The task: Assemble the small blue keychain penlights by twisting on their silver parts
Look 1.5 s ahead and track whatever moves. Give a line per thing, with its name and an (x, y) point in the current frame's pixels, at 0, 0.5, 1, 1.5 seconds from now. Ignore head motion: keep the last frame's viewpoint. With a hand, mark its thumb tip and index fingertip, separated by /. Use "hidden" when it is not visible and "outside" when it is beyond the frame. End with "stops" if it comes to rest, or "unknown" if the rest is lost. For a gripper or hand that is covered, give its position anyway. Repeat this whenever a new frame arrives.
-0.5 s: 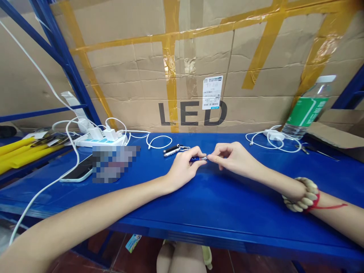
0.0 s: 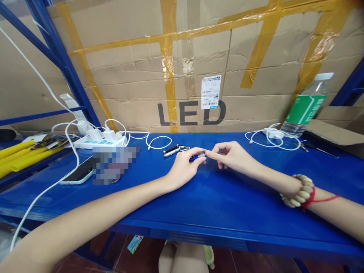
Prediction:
left hand: (205, 157)/(210, 155) (207, 156)/(211, 156) (208, 160)/(206, 164) (207, 160)/(204, 161)
right hand: (203, 156)/(211, 160) (211, 156)/(210, 155) (211, 158)/(212, 160) (206, 158)/(210, 161)

